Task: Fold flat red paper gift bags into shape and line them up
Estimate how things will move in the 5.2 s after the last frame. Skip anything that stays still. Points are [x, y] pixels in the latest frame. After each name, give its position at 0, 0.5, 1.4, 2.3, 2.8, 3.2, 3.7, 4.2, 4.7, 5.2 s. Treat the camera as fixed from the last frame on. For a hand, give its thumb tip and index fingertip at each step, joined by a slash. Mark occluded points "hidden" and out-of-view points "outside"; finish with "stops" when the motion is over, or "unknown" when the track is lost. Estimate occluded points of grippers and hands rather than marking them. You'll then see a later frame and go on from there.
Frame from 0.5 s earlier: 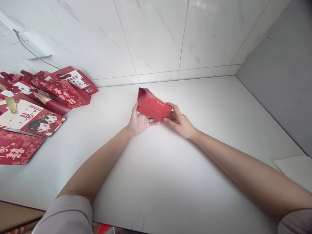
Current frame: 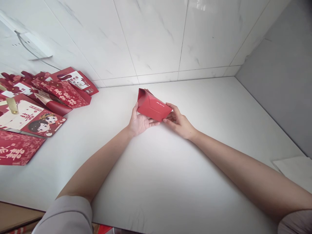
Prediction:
red gift bag with gold loop handle: [153, 107] [152, 107] [159, 110] [156, 107] [157, 107] [156, 107] [156, 106] [156, 106] [156, 107] [140, 101]
right hand: [164, 121]/[165, 104] [164, 120]/[166, 103] [169, 121]/[163, 102] [164, 119]/[162, 104] [164, 119]/[162, 103] [164, 119]/[162, 103] [164, 119]/[162, 102] [164, 119]/[162, 102] [164, 119]/[162, 102] [168, 113]/[163, 105]

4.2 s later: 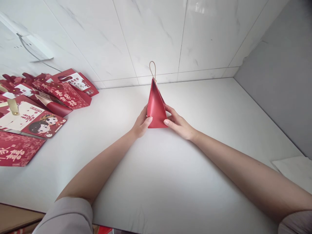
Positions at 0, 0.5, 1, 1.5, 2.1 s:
red gift bag with gold loop handle: [156, 107] [156, 107] [140, 102] [152, 101] [155, 104]
left hand: [152, 117]/[156, 104] [152, 116]/[158, 106] [126, 103]/[146, 101] [135, 106]/[149, 104] [144, 110]/[151, 103]
right hand: [163, 120]/[162, 103] [164, 120]/[162, 103] [167, 114]/[163, 106] [167, 115]/[162, 108] [169, 111]/[166, 111]

